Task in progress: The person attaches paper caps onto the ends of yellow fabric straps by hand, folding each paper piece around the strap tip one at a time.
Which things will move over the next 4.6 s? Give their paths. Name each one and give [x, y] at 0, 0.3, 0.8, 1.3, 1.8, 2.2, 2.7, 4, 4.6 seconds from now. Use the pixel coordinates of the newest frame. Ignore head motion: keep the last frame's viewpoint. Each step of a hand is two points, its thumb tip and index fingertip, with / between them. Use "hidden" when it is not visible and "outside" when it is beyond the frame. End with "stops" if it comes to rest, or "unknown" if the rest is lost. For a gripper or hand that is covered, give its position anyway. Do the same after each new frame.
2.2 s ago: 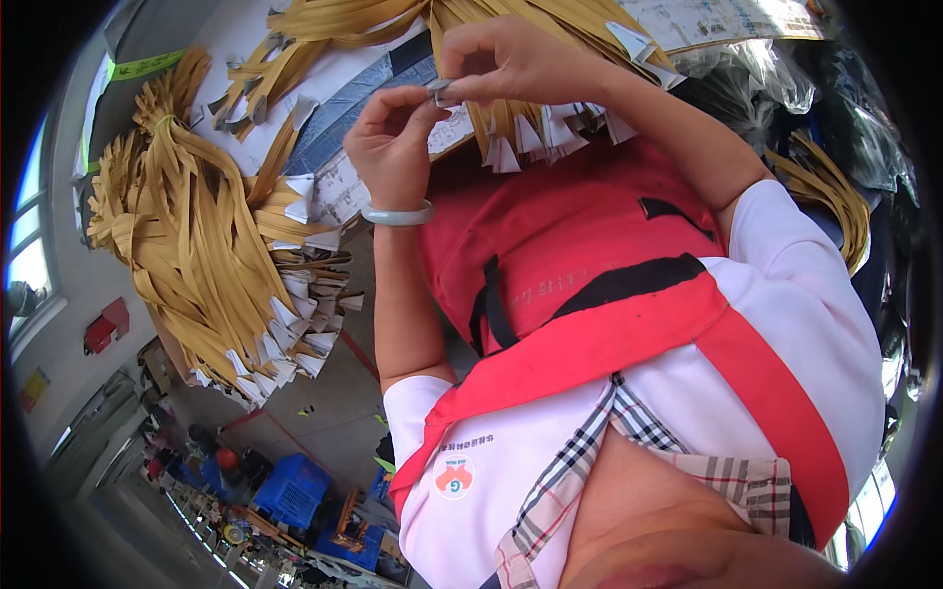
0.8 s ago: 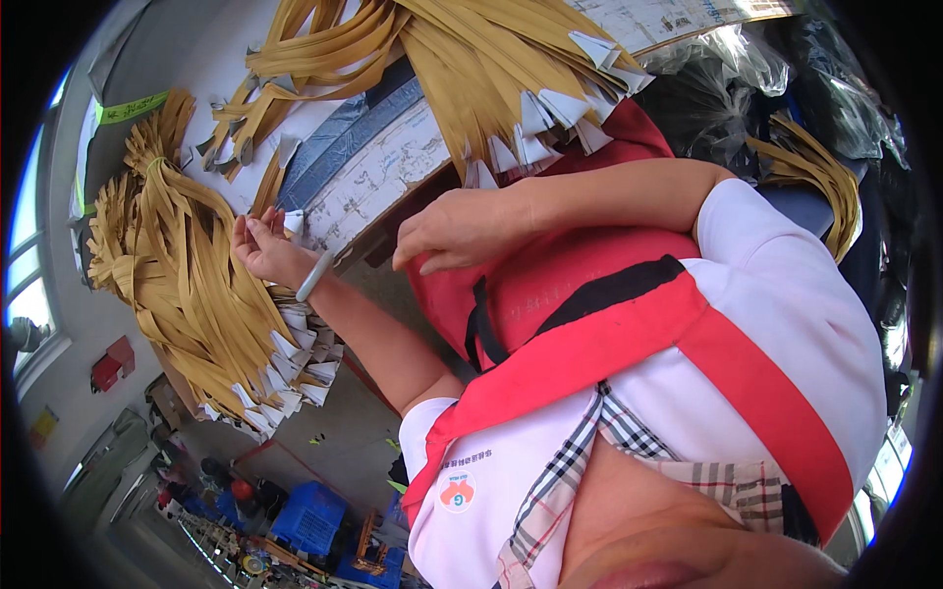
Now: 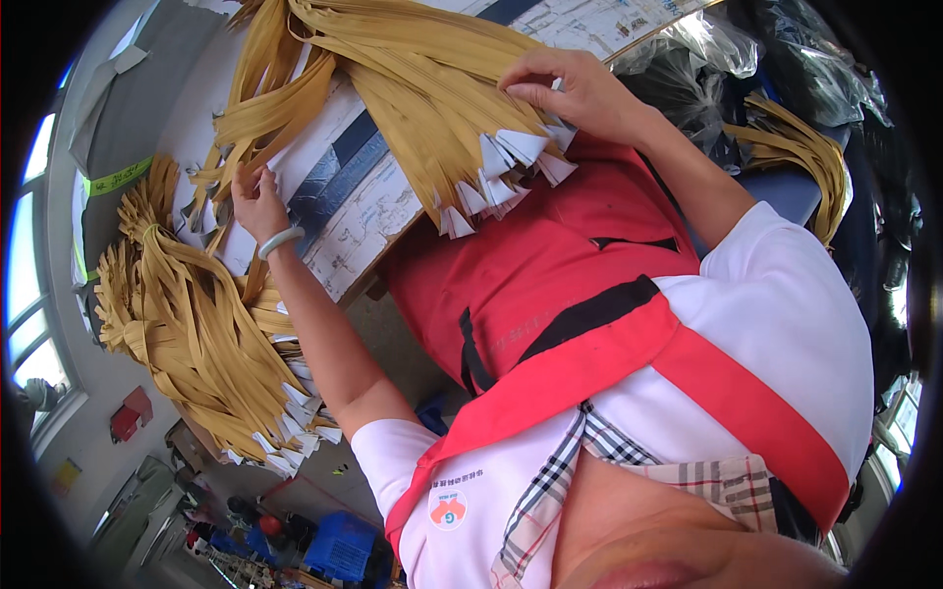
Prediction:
yellow fabric strap with cap: hidden hidden [486, 48] [407, 79] [379, 115] [365, 120] [367, 123] hidden hidden
yellow fabric strap with cap: hidden hidden hidden hidden hidden hidden hidden [390, 103] [358, 111]
left hand: [269, 170]/[242, 164] [333, 173]/[327, 162] [457, 152]/[456, 138] [458, 152]/[440, 135] [413, 168]/[401, 165] [384, 177]/[377, 182] [398, 182]/[383, 188] [449, 172]/[438, 162] [390, 177]/[384, 172]
right hand: [515, 100]/[505, 91] [553, 86]/[532, 69] [557, 74]/[551, 72] [466, 129]/[468, 125] [427, 170]/[440, 155] [396, 168]/[397, 156] [387, 155]/[398, 157] [471, 159]/[461, 146] [418, 174]/[415, 169]

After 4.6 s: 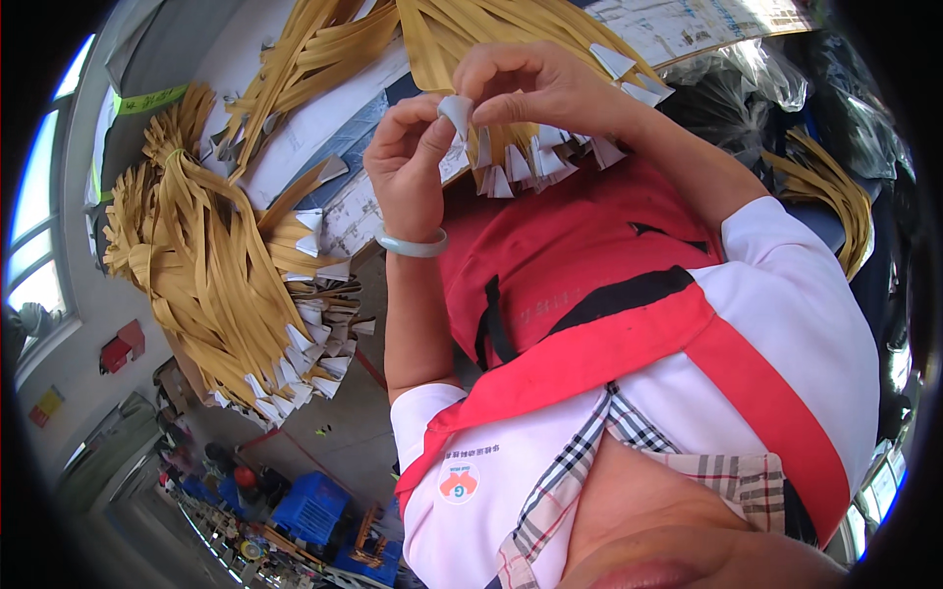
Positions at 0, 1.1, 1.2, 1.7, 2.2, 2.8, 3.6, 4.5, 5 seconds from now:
yellow fabric strap with cap: [424, 56] [441, 69] [425, 80] [263, 63] hidden hidden hidden hidden hidden
yellow fabric strap with cap: hidden hidden hidden hidden [490, 46] outside outside [442, 57] [297, 41]
left hand: [452, 121]/[446, 116] [450, 131]/[439, 131] [456, 134]/[444, 142] [254, 189]/[238, 187] [554, 110]/[556, 77] [461, 95]/[460, 94] [480, 109]/[469, 96] [471, 114]/[456, 115] [262, 194]/[250, 190]
right hand: [483, 123]/[480, 118] [463, 114]/[467, 114] [468, 111]/[476, 116] [613, 49]/[626, 47] [567, 97]/[579, 91] [493, 100]/[486, 89] [498, 100]/[496, 101] [479, 81]/[484, 87] [626, 65]/[636, 66]

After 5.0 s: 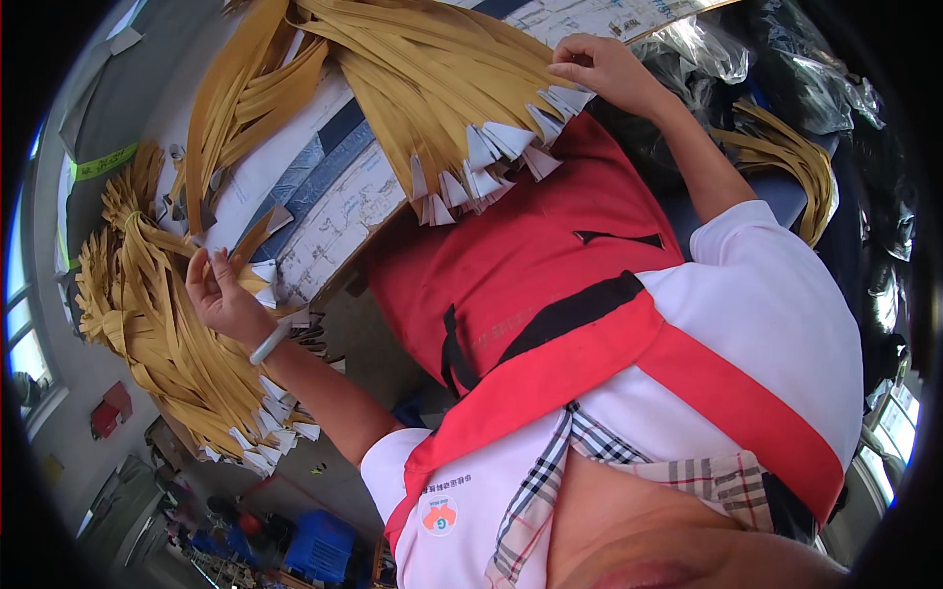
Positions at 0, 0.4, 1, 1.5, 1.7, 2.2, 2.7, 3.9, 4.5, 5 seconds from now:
yellow fabric strap with cap: hidden [482, 33] [436, 63] [390, 93] [377, 100] [372, 108] [255, 143] hidden hidden hidden
yellow fabric strap with cap: hidden hidden hidden hidden hidden hidden hidden [383, 98] [346, 93] [330, 106]
left hand: [215, 256]/[204, 253] [423, 154]/[424, 146] [501, 139]/[498, 119] [456, 176]/[445, 164] [441, 180]/[426, 168] [401, 158]/[390, 156] [194, 240]/[189, 240] [432, 170]/[420, 164] [382, 154]/[373, 146] [385, 159]/[377, 162]
right hand: [552, 70]/[563, 68] [576, 99]/[580, 91] [520, 128]/[520, 114] [467, 172]/[457, 166] [451, 175]/[441, 167] [418, 142]/[413, 140] [505, 92]/[514, 104] [444, 160]/[434, 151] [404, 162]/[399, 155] [385, 145]/[394, 137]

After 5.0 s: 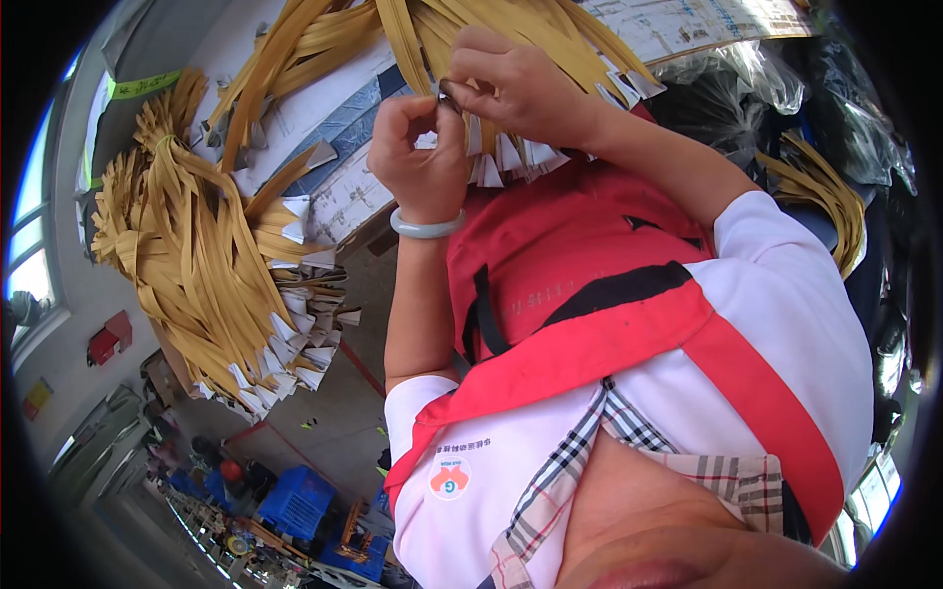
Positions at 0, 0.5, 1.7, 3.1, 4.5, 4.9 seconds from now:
yellow fabric strap with cap: [404, 44] [421, 51] hidden hidden hidden hidden
yellow fabric strap with cap: hidden hidden [518, 58] [478, 65] [452, 79] [256, 76]
left hand: [449, 105]/[442, 106] [458, 125]/[446, 124] [416, 135]/[416, 127] [515, 148]/[510, 139] [479, 151]/[469, 153] [224, 218]/[211, 219]
right hand: [453, 92]/[463, 86] [466, 106]/[457, 106] [583, 130]/[580, 114] [546, 145]/[534, 131] [499, 119]/[508, 131] [580, 89]/[586, 94]

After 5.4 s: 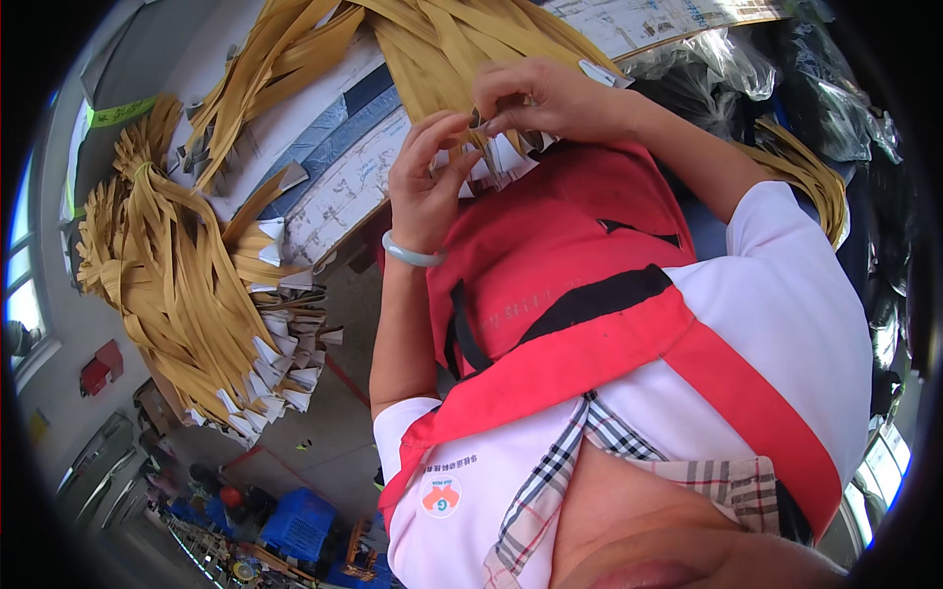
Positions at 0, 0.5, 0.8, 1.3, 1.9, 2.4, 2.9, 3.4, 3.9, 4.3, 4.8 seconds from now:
yellow fabric strap with cap: [445, 56] [425, 36] [398, 46] [412, 47] [234, 91] hidden hidden hidden hidden hidden hidden
yellow fabric strap with cap: hidden hidden hidden hidden hidden [516, 28] [481, 43] [441, 48] [428, 55] [424, 60] [407, 65]
left hand: [470, 148]/[465, 132] [433, 104]/[425, 96] [403, 88]/[396, 90] [407, 114]/[402, 109] [162, 202]/[162, 194] [419, 130]/[419, 119] [539, 127]/[543, 109] [488, 133]/[481, 122] [462, 138]/[455, 127] [463, 145]/[452, 132] [433, 116]/[423, 106]
right hand: [499, 129]/[496, 118] [452, 109]/[456, 103] [422, 100]/[432, 82] [423, 87]/[420, 90] [544, 47]/[552, 55] [583, 97]/[598, 92] [551, 103]/[552, 101] [498, 107]/[495, 112] [477, 143]/[477, 133] [479, 133]/[486, 125] [453, 101]/[449, 95]

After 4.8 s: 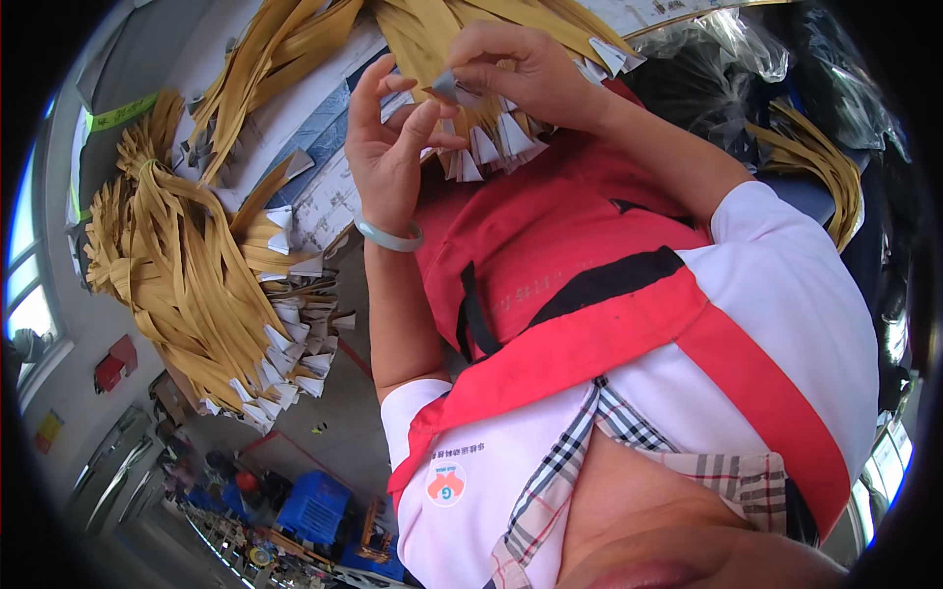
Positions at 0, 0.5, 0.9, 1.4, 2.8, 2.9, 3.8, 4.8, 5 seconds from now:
yellow fabric strap with cap: [410, 47] [413, 54] [244, 74] hidden hidden hidden hidden hidden hidden
yellow fabric strap with cap: hidden hidden hidden [489, 23] [421, 43] [424, 45] [418, 6] hidden hidden
left hand: [438, 97]/[428, 87] [442, 116]/[433, 125] [261, 169]/[258, 160] [548, 114]/[548, 92] [448, 109]/[428, 106] [448, 110]/[428, 107] [450, 92]/[436, 75] [284, 143]/[276, 134] [480, 118]/[480, 106]
right hand: [459, 81]/[455, 75] [480, 67]/[485, 73] [593, 40]/[600, 33] [567, 86]/[561, 76] [459, 88]/[462, 93] [463, 102]/[464, 104] [436, 70]/[446, 59] [559, 99]/[554, 82] [563, 91]/[562, 79]

